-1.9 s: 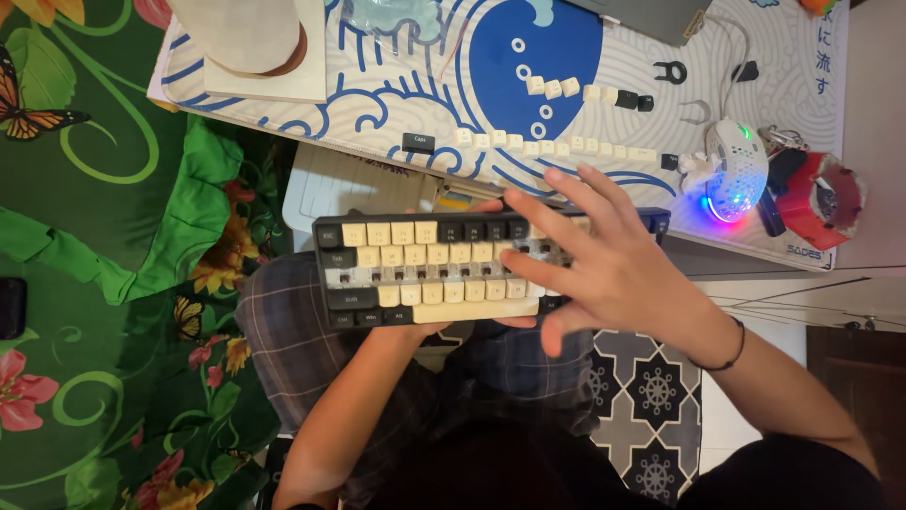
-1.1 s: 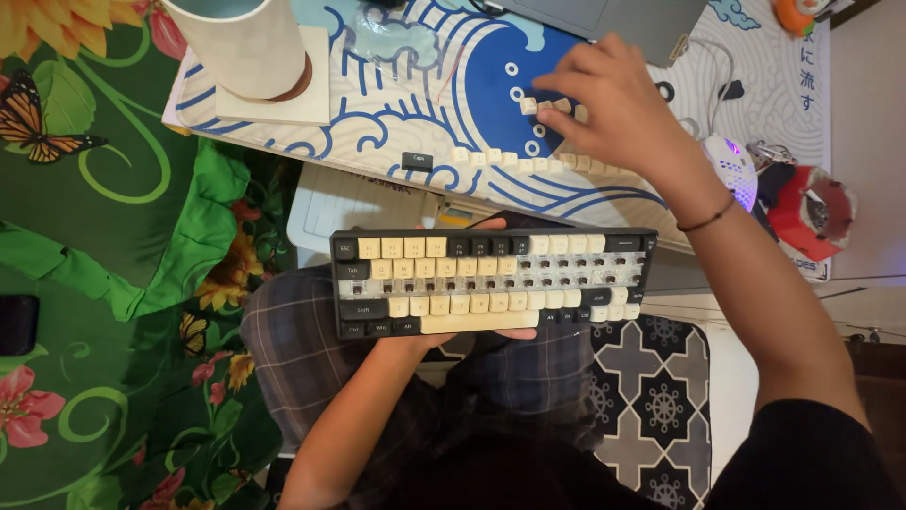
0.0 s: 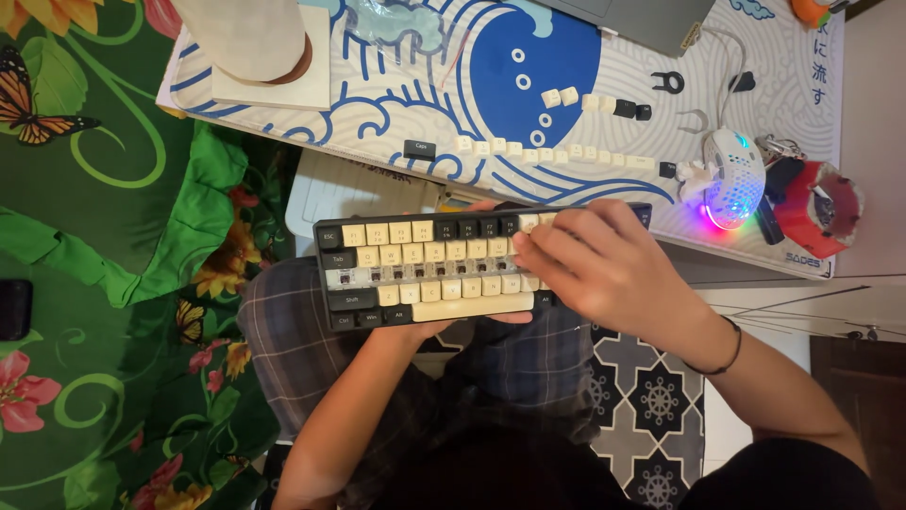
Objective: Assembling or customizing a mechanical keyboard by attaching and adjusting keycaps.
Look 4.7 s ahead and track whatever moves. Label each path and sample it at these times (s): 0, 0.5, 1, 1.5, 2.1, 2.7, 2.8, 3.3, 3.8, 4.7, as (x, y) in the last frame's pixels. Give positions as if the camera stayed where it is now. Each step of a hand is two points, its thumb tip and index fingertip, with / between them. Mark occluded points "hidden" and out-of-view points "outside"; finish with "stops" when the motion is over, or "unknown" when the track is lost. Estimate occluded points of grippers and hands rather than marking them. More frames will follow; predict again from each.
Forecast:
cream keycap: (552, 98) (552, 98) (552, 98) (552, 98) (551, 97) (541, 240) (538, 240) (540, 240) (535, 234) (539, 256)
right hand: (535, 264)/(525, 243) (527, 284)/(528, 243) (528, 305)/(527, 246) (537, 314)/(530, 247) (557, 108)/(549, 92) (544, 259)/(544, 238) (545, 262)/(544, 244) (549, 263)/(545, 248) (546, 281)/(542, 241) (543, 364)/(517, 261)

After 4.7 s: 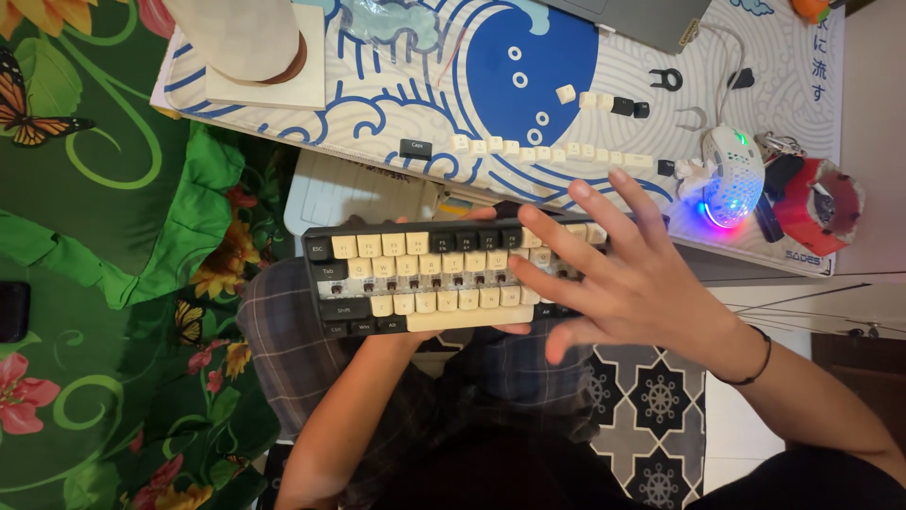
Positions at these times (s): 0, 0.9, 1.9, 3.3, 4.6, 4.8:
cream keycap: (517, 259) (522, 260) (502, 242) (509, 250) stops
cream keycap: (538, 256) (544, 259) (524, 238) (531, 250) stops
cream keycap: (566, 93) (566, 93) (549, 237) (555, 249) stops
left hand: (392, 219)/(490, 214) (401, 218)/(497, 216) (381, 212)/(472, 200) (400, 212)/(486, 206) stops
right hand: (541, 366)/(516, 262) (609, 127)/(605, 108) (574, 269)/(556, 246) (629, 276)/(607, 236) (599, 112)/(603, 94) (590, 109)/(592, 93)

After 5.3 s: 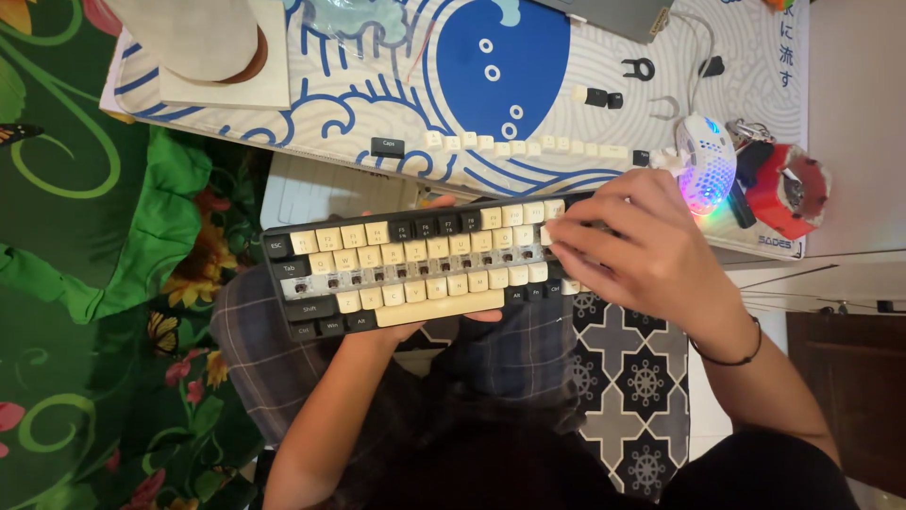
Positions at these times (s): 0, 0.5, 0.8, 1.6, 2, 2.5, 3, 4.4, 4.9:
black and cream mechanical keyboard: (443, 265) (447, 265) (449, 263) (453, 268) (456, 272) (449, 278) (455, 270) (473, 288) (463, 279)
cream keycap: (481, 241) (485, 241) (485, 239) (482, 244) (487, 250) (486, 254) hidden (505, 265) hidden
cream keycap: (503, 238) (506, 238) (506, 236) (504, 240) (508, 246) (507, 250) hidden (523, 263) (514, 252)
cream keycap: (524, 235) (528, 235) (528, 234) (526, 238) (530, 244) (528, 247) hidden (541, 260) (532, 250)
cream keycap: (546, 234) (547, 233) (548, 231) (548, 236) (551, 241) (550, 245) hidden (558, 261) (552, 248)
left hand: (363, 214)/(453, 199) (363, 219)/(455, 202) (367, 216)/(454, 200) (365, 214)/(454, 203) (371, 219)/(462, 210) (369, 221)/(462, 213) (360, 241)/(401, 217) (417, 292)/(468, 225) (381, 228)/(461, 221)
right hand: (557, 247)/(555, 228) (563, 251)/(550, 231) (554, 267)/(554, 231) (579, 352)/(573, 248) (580, 354)/(562, 249) (569, 366)/(531, 258) (519, 392)/(478, 271) (337, 414)/(344, 306) (400, 393)/(409, 284)

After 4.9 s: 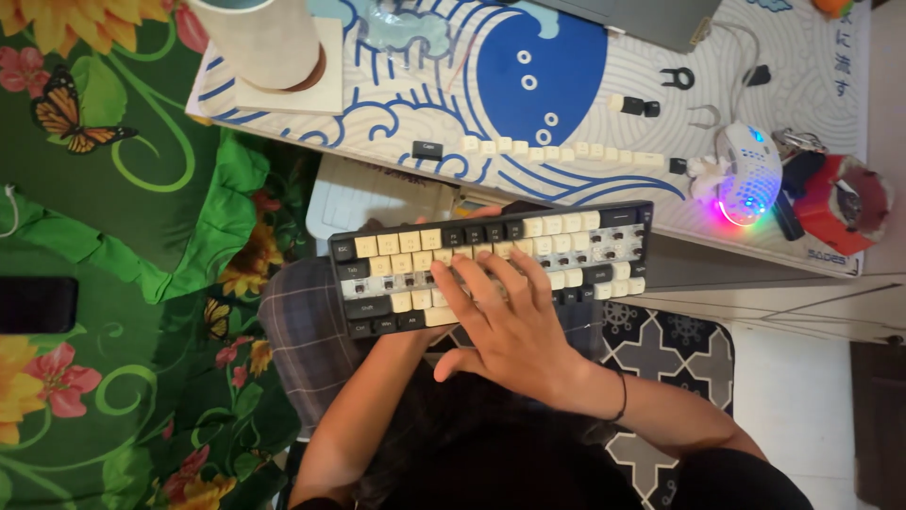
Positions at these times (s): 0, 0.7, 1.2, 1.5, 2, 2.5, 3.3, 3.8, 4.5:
black and cream mechanical keyboard: (493, 269) hidden hidden hidden hidden hidden (484, 254) stops
cream keycap: (616, 102) (620, 98) (632, 93) (599, 223) (589, 227) (588, 226) (589, 237) stops
right hand: (428, 368)/(441, 267) (652, 94)/(654, 84) (647, 98)/(655, 85) (623, 224)/(624, 197) (607, 231)/(608, 212) (621, 242)/(608, 219) (602, 230)/(601, 176) (597, 229)/(595, 190) (604, 235)/(600, 191)

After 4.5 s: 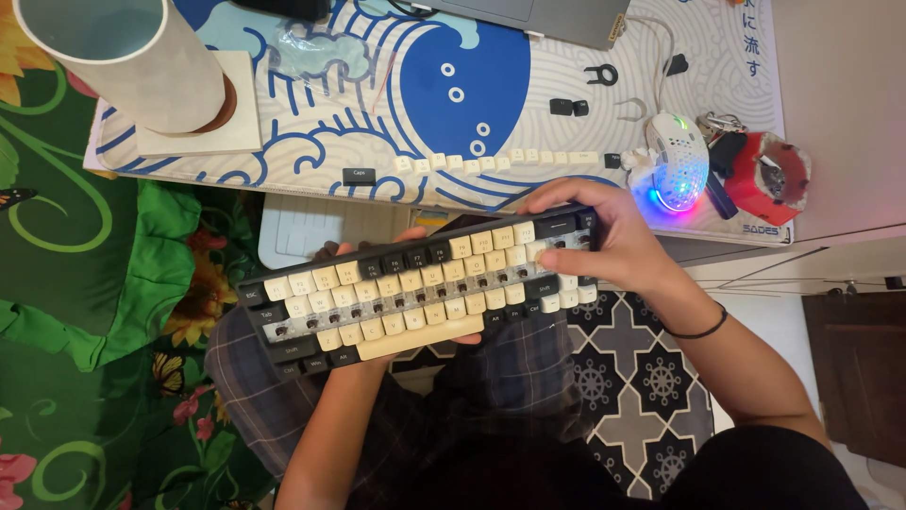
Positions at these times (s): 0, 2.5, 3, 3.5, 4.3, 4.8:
wide black keycap: (561, 106) (544, 238) (547, 237) (553, 242) stops
right hand: (543, 260)/(534, 215) (552, 253)/(552, 235) (554, 247)/(560, 223) (558, 243)/(561, 177) (572, 250)/(556, 176) (550, 256)/(541, 186)

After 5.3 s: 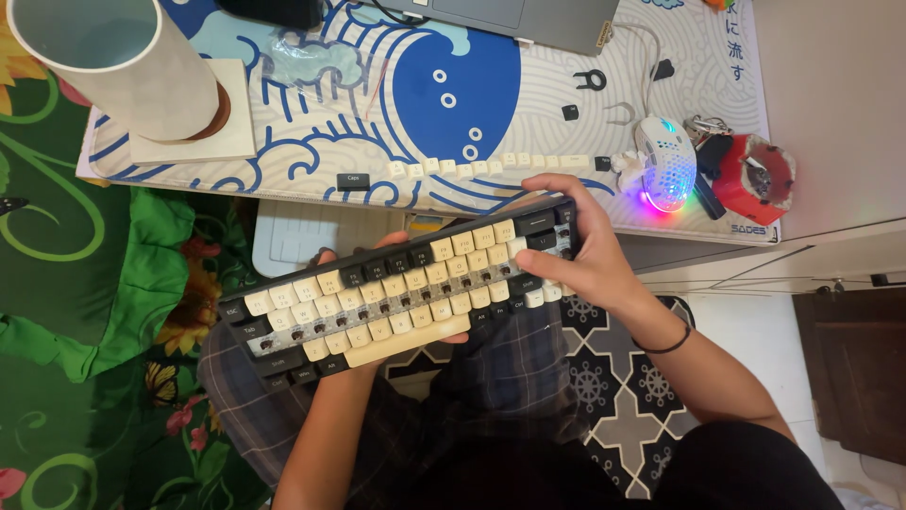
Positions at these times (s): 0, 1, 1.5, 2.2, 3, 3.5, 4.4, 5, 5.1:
black and cream mechanical keyboard: (405, 296) (405, 300) (398, 291) (399, 288) (400, 291) (402, 295) (420, 276) (468, 266) (446, 299)
cream keycap: (437, 272) (436, 275) (429, 264) (429, 259) (431, 264) (433, 266) (455, 248) hidden hidden
cream keycap: (457, 266) (456, 270) (448, 258) (449, 252) (451, 257) (453, 259) (477, 243) hidden hidden
cream keycap: (477, 261) (477, 264) (469, 251) (468, 245) (472, 250) (473, 253) (497, 238) hidden hidden
cream keycap: (497, 255) (497, 259) (488, 244) (486, 239) (492, 243) (493, 247) (518, 233) hidden hidden
cream keycap: (517, 248) (517, 252) (507, 236) (505, 231) (512, 237) (512, 240) (538, 226) hidden hidden
wide black keycap: (541, 241) (542, 245) (531, 229) (529, 224) (535, 230) (535, 234) (563, 221) hidden hidden
small black keycap: (571, 112) (574, 116) (583, 170) (552, 215) (560, 221) (560, 226) (594, 216) hidden hidden
left hand: (319, 255)/(402, 236) (319, 257)/(400, 238) (309, 254)/(390, 228) (309, 255)/(391, 227) (313, 253)/(394, 227) (315, 253)/(396, 229) (326, 229)/(416, 209) (396, 237)/(456, 176) (400, 250)/(470, 190)
right hand: (520, 258)/(527, 186) (585, 117)/(578, 98) (587, 181)/(588, 154) (571, 237)/(551, 208) (564, 226)/(563, 186) (558, 230)/(542, 192) (580, 217)/(555, 182) (629, 205)/(600, 178) (608, 220)/(574, 198)

